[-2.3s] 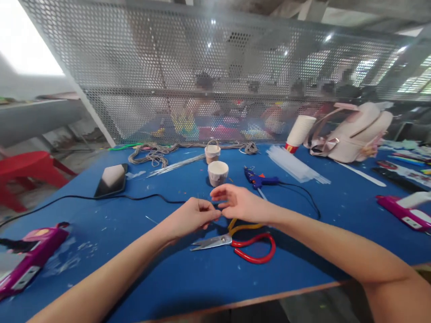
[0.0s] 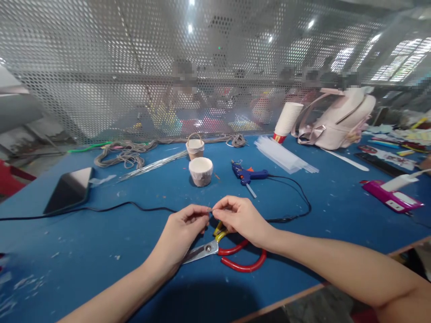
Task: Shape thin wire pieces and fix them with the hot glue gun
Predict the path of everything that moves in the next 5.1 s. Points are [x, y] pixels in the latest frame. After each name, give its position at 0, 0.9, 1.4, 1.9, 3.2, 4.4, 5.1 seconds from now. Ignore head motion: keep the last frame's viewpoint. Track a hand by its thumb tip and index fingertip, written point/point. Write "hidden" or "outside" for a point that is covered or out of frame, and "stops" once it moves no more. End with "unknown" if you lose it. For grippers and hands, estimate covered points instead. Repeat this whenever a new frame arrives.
blue hot glue gun: [245, 175] [245, 175] [245, 175] [245, 175] [244, 204] [238, 210] [240, 212]
left hand: [212, 216]/[212, 214] [213, 216]/[214, 215] [215, 213]/[215, 218] [208, 206]/[207, 219] [204, 205]/[202, 213] [207, 207]/[205, 215] [207, 211]/[204, 218]
right hand: [212, 213]/[214, 216] [212, 213]/[214, 217] [211, 215]/[216, 217] [220, 208]/[217, 208] [245, 218]/[240, 216] [240, 223]/[240, 223] [241, 224]/[243, 225]

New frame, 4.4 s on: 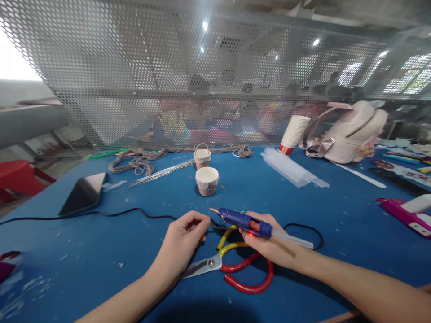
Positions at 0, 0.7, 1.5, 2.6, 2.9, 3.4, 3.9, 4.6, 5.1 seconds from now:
thin silver wire piece: [211, 222] [211, 223] [208, 212] [215, 222] [223, 227] [220, 220] [225, 226] [220, 220] [222, 221]
blue hot glue gun: [244, 223] [246, 225] [247, 227] [237, 223] [236, 219] [244, 213] [239, 220] [239, 221] [241, 212]
left hand: [212, 218]/[210, 226] [213, 221]/[209, 229] [212, 220]/[210, 220] [218, 224]/[216, 224] [225, 228]/[221, 233] [225, 226]/[220, 226] [226, 224]/[224, 233] [223, 219]/[220, 229] [231, 226]/[226, 234]
right hand: [246, 237]/[246, 237] [247, 238]/[249, 239] [249, 239]/[249, 240] [230, 235]/[228, 223] [225, 233]/[229, 226] [228, 227]/[232, 223] [227, 234]/[232, 228] [227, 234]/[231, 226] [228, 225]/[229, 221]

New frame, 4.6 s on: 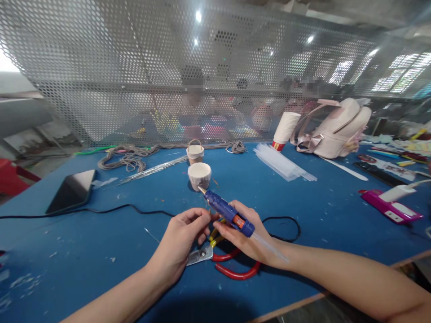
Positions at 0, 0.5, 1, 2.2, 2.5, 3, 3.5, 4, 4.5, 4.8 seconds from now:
thin silver wire piece: [211, 214] [213, 215] [205, 208] [193, 202] stops
blue hot glue gun: [229, 214] [231, 205] [241, 195] [235, 222] [235, 219] [235, 219] [236, 220] [236, 221] [235, 222] [238, 219]
left hand: [213, 213]/[211, 222] [221, 219]/[216, 227] [215, 218]/[213, 221] [203, 209]/[201, 213] stops
right hand: [217, 226]/[221, 219] [218, 218]/[220, 214] [227, 208]/[227, 206] [230, 229]/[239, 234] stops

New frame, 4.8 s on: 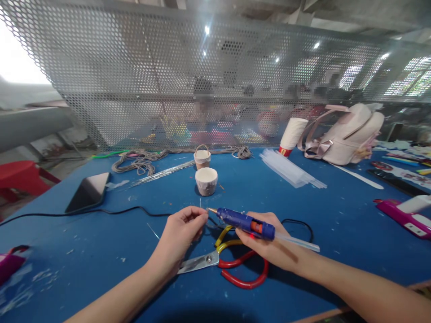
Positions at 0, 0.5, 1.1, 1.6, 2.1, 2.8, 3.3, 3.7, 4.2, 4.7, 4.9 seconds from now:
thin silver wire piece: [201, 205] [203, 207] [199, 203] [198, 204] [206, 205] [210, 204] [213, 209] [218, 214] [216, 213] [220, 217] [223, 220]
blue hot glue gun: [245, 224] [244, 221] [244, 198] [248, 181] [246, 186] [229, 198] stops
left hand: [212, 213]/[209, 218] [213, 215]/[210, 220] [210, 212]/[206, 216] [209, 212]/[205, 216] [216, 214]/[211, 219] [220, 214]/[218, 219] [225, 217]/[222, 224] [226, 219]/[222, 231] [222, 225]/[220, 223] stops
right hand: [238, 232]/[247, 239] [239, 230]/[248, 236] [251, 212]/[245, 202] [248, 189]/[243, 192] [250, 195]/[252, 193] [236, 214]/[230, 215] [220, 220]/[219, 218] [221, 222]/[222, 221] [228, 214]/[231, 216] [233, 216]/[229, 222] [231, 222]/[227, 225]

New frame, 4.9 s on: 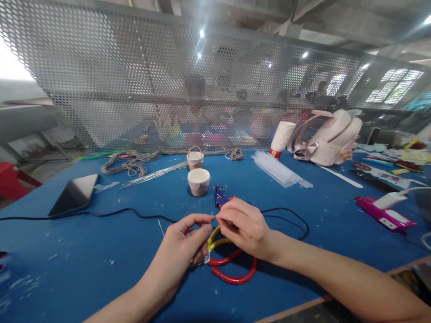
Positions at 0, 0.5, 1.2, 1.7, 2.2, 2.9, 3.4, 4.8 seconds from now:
thin silver wire piece: [213, 219] [213, 218] [213, 218] [213, 220] [212, 219] [211, 207] stops
left hand: [215, 224]/[213, 223] [216, 224]/[212, 224] [215, 224]/[211, 224] [216, 224]/[212, 225] [215, 224]/[211, 225] [211, 210]/[211, 212] [214, 209]/[213, 214] [210, 205]/[207, 218]
right hand: [222, 221]/[217, 224] [221, 222]/[217, 227] [221, 222]/[217, 227] [221, 222]/[216, 227] [223, 218]/[217, 223] [223, 207]/[216, 208] [218, 210]/[215, 213] [216, 209]/[212, 209]

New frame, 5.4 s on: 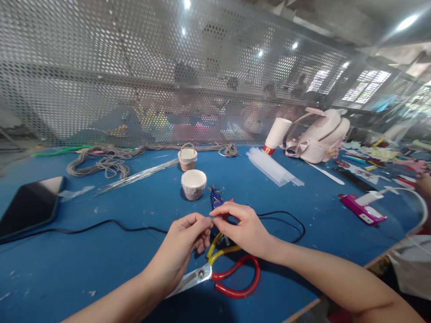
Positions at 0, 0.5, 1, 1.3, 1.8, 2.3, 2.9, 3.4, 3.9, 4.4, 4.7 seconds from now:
thin silver wire piece: [211, 219] [212, 221] [184, 221] [191, 215] [191, 216] [206, 213] [168, 213] [167, 219] [198, 206] [212, 228] [210, 236]
blue hot glue gun: [218, 200] [218, 200] [218, 200] [218, 200] [218, 200] [218, 200] [221, 208] [228, 199] [242, 178] [239, 196] [236, 216]
left hand: [212, 219]/[208, 233] [215, 226]/[211, 224] [215, 225]/[212, 217] [213, 223]/[216, 218] [212, 220]/[213, 215] [209, 215]/[207, 210] [170, 200]/[165, 194] [163, 202]/[164, 198] [200, 190]/[194, 190] [208, 200]/[204, 197] [204, 205]/[200, 203]
right hand: [215, 220]/[211, 221] [216, 223]/[214, 225] [216, 223]/[213, 222] [215, 222]/[212, 221] [213, 219]/[213, 222] [213, 221]/[210, 214] [238, 216]/[228, 207] [242, 202]/[230, 195] [244, 195]/[239, 188] [244, 209]/[242, 208] [242, 224]/[243, 222]

